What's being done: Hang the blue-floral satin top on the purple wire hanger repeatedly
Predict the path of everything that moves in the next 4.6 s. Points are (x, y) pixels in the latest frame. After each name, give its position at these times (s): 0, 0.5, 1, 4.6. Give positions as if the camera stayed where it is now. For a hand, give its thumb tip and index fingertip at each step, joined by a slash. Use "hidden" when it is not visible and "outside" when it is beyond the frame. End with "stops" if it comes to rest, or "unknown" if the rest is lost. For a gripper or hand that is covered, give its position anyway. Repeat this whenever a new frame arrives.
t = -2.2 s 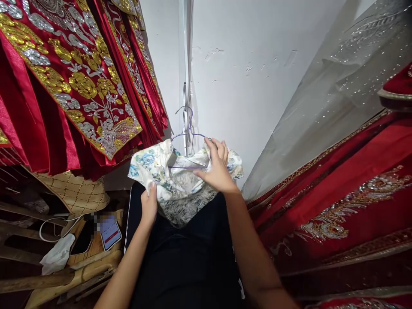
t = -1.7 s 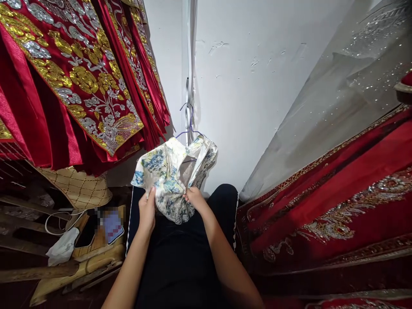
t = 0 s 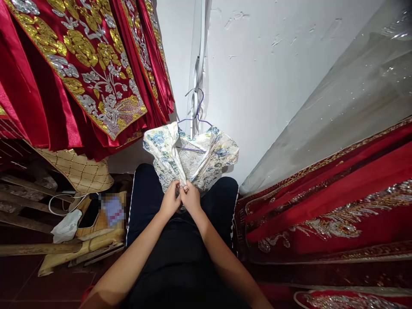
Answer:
left hand: (182, 194)/(182, 184) (183, 191)/(183, 192) (182, 192)/(180, 194) (144, 148)/(145, 154)
right hand: (182, 189)/(183, 189) (187, 186)/(190, 184) (185, 189)/(186, 194) (188, 172)/(186, 178)

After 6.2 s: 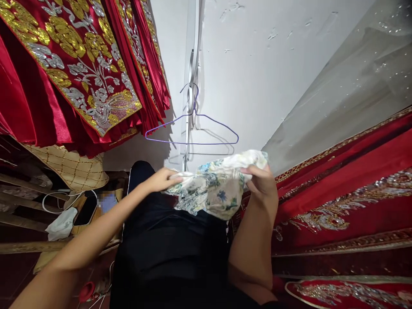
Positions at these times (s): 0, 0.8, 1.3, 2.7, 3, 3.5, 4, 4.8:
blue-floral satin top: (212, 187) (186, 172) (191, 168) (196, 158) (191, 188) (150, 181) (182, 166) (190, 166)
purple wire hanger: (192, 127) (192, 127) (198, 127) (205, 111) (180, 132) (144, 143) (172, 122) (185, 130)
left hand: (177, 180)/(168, 184) (158, 142)/(159, 144) (157, 129)/(164, 125) (157, 110)/(157, 109) (183, 124)/(186, 128) (137, 149)/(145, 147) (159, 136)/(162, 128) (186, 178)/(182, 179)
right hand: (235, 165)/(239, 158) (213, 149)/(216, 155) (233, 150)/(239, 138) (258, 137)/(247, 143) (203, 188)/(202, 187) (201, 152)/(200, 142) (235, 121)/(228, 129) (248, 140)/(239, 140)

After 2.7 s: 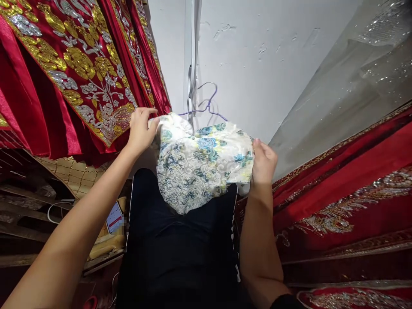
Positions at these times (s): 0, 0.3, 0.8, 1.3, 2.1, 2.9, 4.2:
blue-floral satin top: (198, 163) (195, 193) (155, 187) (185, 172) (193, 171) (187, 166) (189, 170)
purple wire hanger: (205, 122) (183, 142) (150, 152) (175, 132) (188, 138) stops
left hand: (160, 120)/(159, 118) (185, 133)/(187, 136) (142, 157)/(149, 154) (162, 144)/(165, 136) (189, 183)/(185, 184) (186, 194)/(193, 188) (189, 151)/(179, 148)
right hand: (256, 142)/(246, 147) (206, 193)/(205, 192) (203, 158)/(201, 148) (233, 127)/(227, 134) (247, 144)/(238, 144) (186, 195)/(187, 193) (193, 143)/(191, 146)

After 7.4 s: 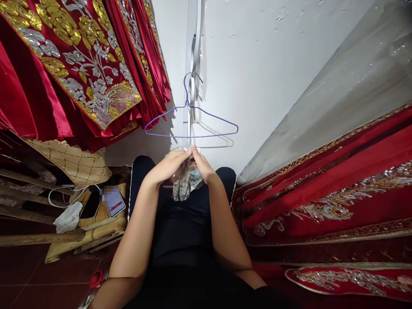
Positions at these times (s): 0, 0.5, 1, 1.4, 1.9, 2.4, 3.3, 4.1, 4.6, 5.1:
blue-floral satin top: (185, 179) (188, 177) (192, 165) (181, 169) (181, 166) (183, 170) (185, 164) (189, 159) (192, 156) (194, 155)
left hand: (192, 151)/(190, 164) (189, 163)/(192, 169) (166, 166)/(153, 167) (161, 166)/(153, 170) (148, 145)/(149, 146) (152, 150)/(145, 152) (150, 126)/(160, 122) (151, 114)/(152, 112) (153, 115)/(152, 117) (156, 120)/(157, 123)
right hand: (189, 149)/(185, 158) (185, 168)/(187, 160) (224, 142)/(225, 144) (207, 134)/(206, 131) (209, 143)/(203, 140) (213, 145)/(208, 145) (228, 149)/(245, 123) unknown

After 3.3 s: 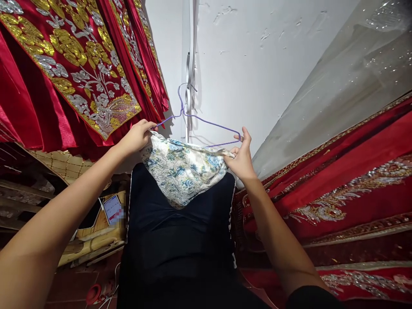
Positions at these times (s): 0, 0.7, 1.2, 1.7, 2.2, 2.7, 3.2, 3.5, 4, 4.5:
blue-floral satin top: (183, 170) (187, 165) (190, 162) (192, 161) (184, 161) (148, 194) (190, 168) (189, 162) (183, 166) (178, 165)
purple wire hanger: (191, 130) (183, 126) (183, 124) (185, 124) (151, 119) (154, 152) (200, 134) (198, 123) (189, 131) (188, 129)
left hand: (149, 135)/(159, 130) (151, 123)/(151, 121) (152, 124)/(152, 127) (155, 129)/(156, 132) (154, 122)/(155, 127) (161, 109)/(158, 140) (137, 136)/(158, 145) (157, 149)/(157, 148) (146, 157)/(152, 155) (167, 174)/(164, 168)

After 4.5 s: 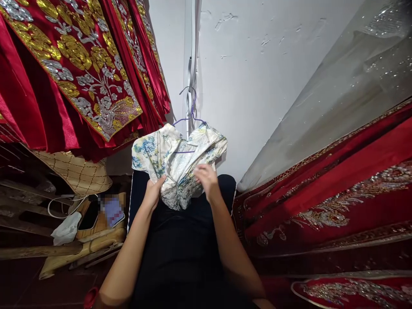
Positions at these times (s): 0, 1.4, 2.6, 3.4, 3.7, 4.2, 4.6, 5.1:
blue-floral satin top: (179, 167) (181, 164) (184, 169) (193, 161) (197, 163) (192, 172) (186, 185) (185, 181)
left hand: (168, 176)/(165, 169) (165, 185)/(158, 178) (183, 148)/(186, 138) (150, 157)/(149, 162) (166, 170)/(164, 171) (188, 161)/(189, 165) (189, 160)/(189, 163) (179, 151)/(190, 156)
right hand: (197, 171)/(202, 170) (179, 192)/(183, 197) (190, 141)/(187, 145) (187, 164)/(187, 168) (192, 168)/(192, 173) (198, 158)/(196, 164) (194, 158)/(191, 175) (187, 158)/(184, 159)

